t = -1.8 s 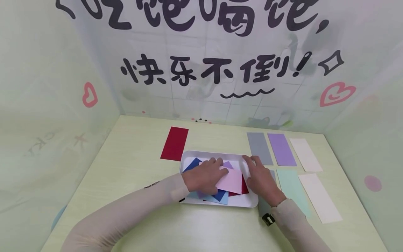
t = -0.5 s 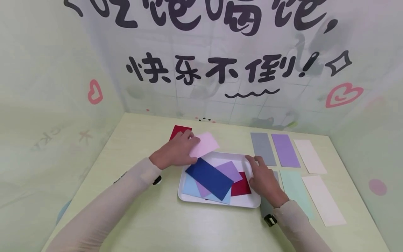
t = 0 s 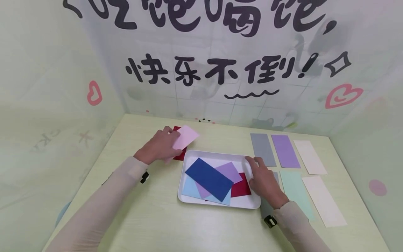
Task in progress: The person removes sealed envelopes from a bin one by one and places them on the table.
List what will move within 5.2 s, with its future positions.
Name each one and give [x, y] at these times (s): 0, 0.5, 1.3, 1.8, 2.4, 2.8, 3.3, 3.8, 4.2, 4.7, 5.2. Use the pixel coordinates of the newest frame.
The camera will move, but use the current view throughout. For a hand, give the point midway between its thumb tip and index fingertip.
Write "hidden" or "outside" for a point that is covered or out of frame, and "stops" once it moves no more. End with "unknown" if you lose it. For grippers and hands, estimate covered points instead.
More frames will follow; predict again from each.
pink envelope: [180, 141] [161, 137] [157, 136] [156, 136] [154, 139] stops
dark blue envelope: [209, 178] [209, 178] [209, 178] [209, 178] [209, 178] [209, 178] [213, 181] [213, 181] [214, 181] [216, 180] [213, 167]
left hand: [175, 142] [156, 137] [152, 138] [153, 139] [175, 137] [200, 154] [211, 182] [211, 186] [212, 185] [214, 183] [211, 169]

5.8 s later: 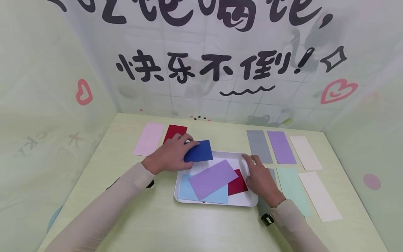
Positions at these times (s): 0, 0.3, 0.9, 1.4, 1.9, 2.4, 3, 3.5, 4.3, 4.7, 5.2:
dark blue envelope: [194, 152] [181, 146] [161, 135] [138, 132] [123, 134] [120, 135] [120, 136] [116, 141] stops
left hand: [190, 153] [179, 146] [155, 134] [134, 131] [119, 132] [114, 137] [114, 137] [132, 134] [190, 155] [208, 179] [210, 181]

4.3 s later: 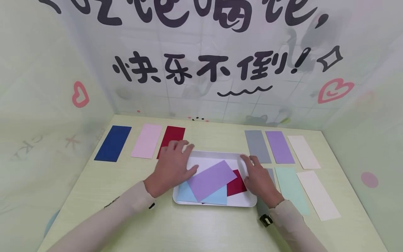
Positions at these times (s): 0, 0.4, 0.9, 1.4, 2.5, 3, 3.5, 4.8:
purple envelope: [212, 181] [213, 180] [214, 180] [214, 178] [201, 167] [162, 167] [123, 175] [93, 190]
left hand: [188, 157] [206, 180] [208, 182] [208, 183] [193, 172] [158, 171] [121, 179] [120, 178]

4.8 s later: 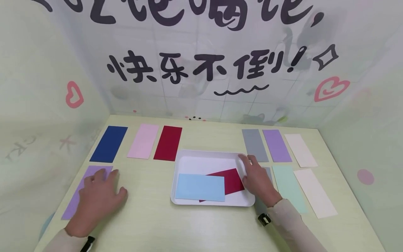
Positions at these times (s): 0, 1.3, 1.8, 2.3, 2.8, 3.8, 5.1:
light blue envelope: [200, 188] [203, 189] [205, 188] [205, 186] [206, 180] [187, 171] [130, 183]
left hand: [116, 179] [193, 188] [197, 192] [198, 189] [198, 183] [179, 175] [124, 187]

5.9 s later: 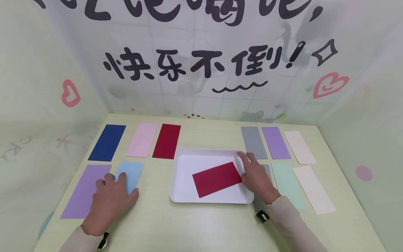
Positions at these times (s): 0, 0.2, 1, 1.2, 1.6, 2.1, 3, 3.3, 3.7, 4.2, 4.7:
dark red envelope: [217, 179] [217, 179] [217, 179] [219, 178] [220, 177] [220, 177] [219, 179] [218, 179] [214, 173] [190, 164] hidden
left hand: [124, 183] [136, 176] [199, 173] [204, 177] [208, 181] [208, 183] [206, 185] [206, 183] [203, 179] [181, 173] unknown

